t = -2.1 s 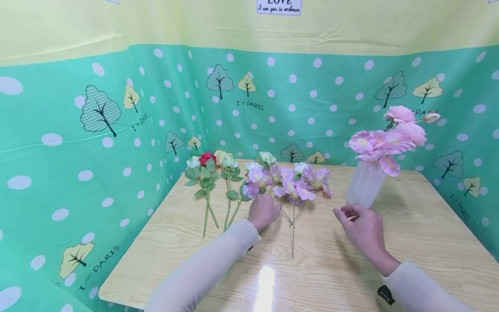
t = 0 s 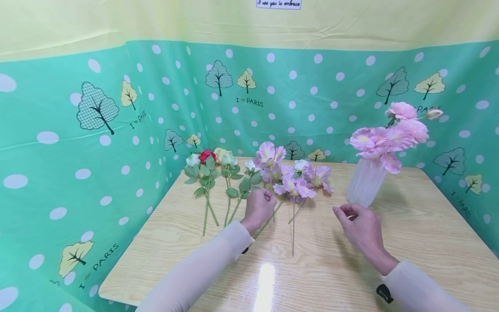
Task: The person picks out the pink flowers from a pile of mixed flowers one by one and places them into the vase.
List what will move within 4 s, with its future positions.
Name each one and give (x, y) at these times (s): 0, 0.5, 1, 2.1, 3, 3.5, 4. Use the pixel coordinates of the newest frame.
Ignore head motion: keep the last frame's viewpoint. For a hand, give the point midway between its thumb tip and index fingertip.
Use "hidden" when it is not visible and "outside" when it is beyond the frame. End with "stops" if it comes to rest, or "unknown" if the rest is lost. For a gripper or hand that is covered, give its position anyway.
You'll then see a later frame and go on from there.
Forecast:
pink iris flower stem: (270, 163) (278, 158) (291, 164) (317, 174) (329, 186) (342, 185) (383, 172)
left hand: (270, 202) (275, 202) (282, 209) (298, 217) (301, 222) (302, 219) (292, 212)
right hand: (336, 211) (336, 210) (334, 210) (322, 206) (317, 203) (332, 197) (374, 187)

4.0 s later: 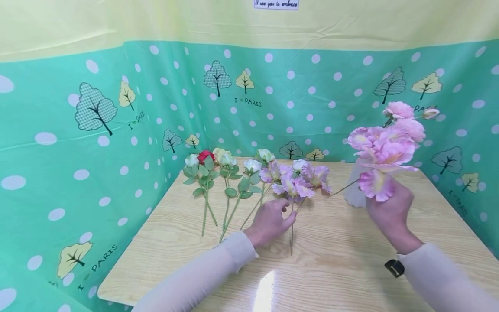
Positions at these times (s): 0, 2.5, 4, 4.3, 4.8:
pink iris flower stem: (380, 171) (408, 143) (397, 144) stops
left hand: (291, 211) (278, 210) (278, 213) stops
right hand: (371, 186) (398, 156) (377, 176) (371, 184) (358, 196)

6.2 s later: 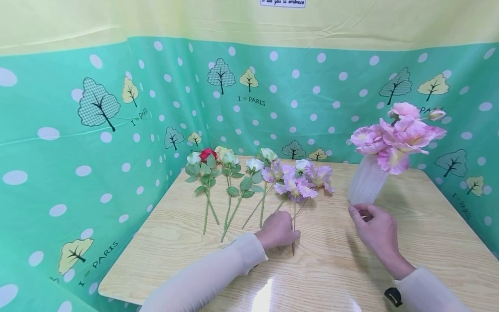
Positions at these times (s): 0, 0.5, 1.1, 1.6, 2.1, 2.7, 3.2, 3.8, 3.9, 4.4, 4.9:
pink iris flower stem: (295, 187) (296, 186) (297, 182) (302, 178) (309, 174) (321, 175) (330, 177) (338, 179) (340, 180) (345, 182) (349, 183)
left hand: (290, 237) (284, 236) (282, 229) (287, 222) (292, 219) (298, 219) (303, 221) (310, 221) (310, 222) (312, 223) (314, 224)
right hand: (352, 209) (350, 210) (350, 211) (348, 211) (346, 211) (343, 209) (335, 210) (327, 204) (326, 202) (327, 197) (331, 199)

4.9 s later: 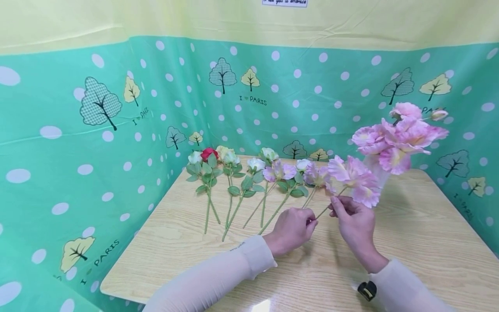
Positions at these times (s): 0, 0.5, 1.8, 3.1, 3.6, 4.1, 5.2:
pink iris flower stem: (350, 183) (370, 178) (466, 165) (478, 158) hidden hidden (410, 145)
left hand: (315, 224) (314, 224) (287, 209) (286, 210) stops
right hand: (332, 199) (346, 194) (429, 172) (453, 144) unknown

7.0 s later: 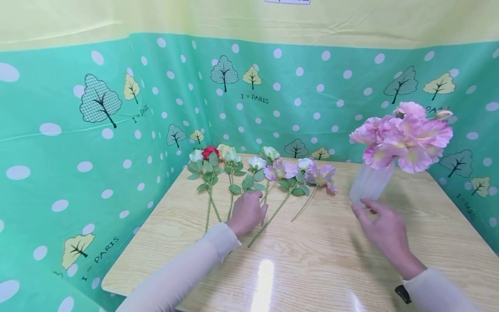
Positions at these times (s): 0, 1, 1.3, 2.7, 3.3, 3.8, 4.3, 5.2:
pink iris flower stem: (280, 172) (279, 171) (280, 171) (288, 162) (299, 164) (311, 167) (319, 171) (339, 177)
left hand: (263, 202) (254, 208) (255, 208) (260, 207) (269, 211) (277, 214) (284, 218) (293, 222)
right hand: (357, 205) (352, 212) (351, 212) (351, 212) (349, 212) (346, 211) (339, 209) (325, 203)

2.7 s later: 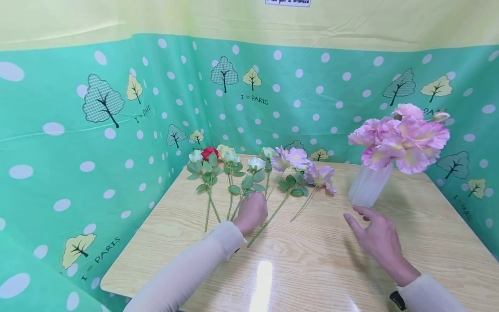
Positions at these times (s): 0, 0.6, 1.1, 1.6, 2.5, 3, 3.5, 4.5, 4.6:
pink iris flower stem: (288, 163) (299, 165) (310, 168) (319, 171) (337, 178) (347, 182) (354, 185) (381, 184) (388, 183)
left hand: (259, 207) (268, 212) (276, 214) (283, 218) (292, 222) (295, 223) (298, 222) (299, 216) (297, 215)
right hand: (349, 212) (348, 212) (345, 211) (338, 210) (324, 204) (323, 202) (327, 202) (351, 197) (356, 196)

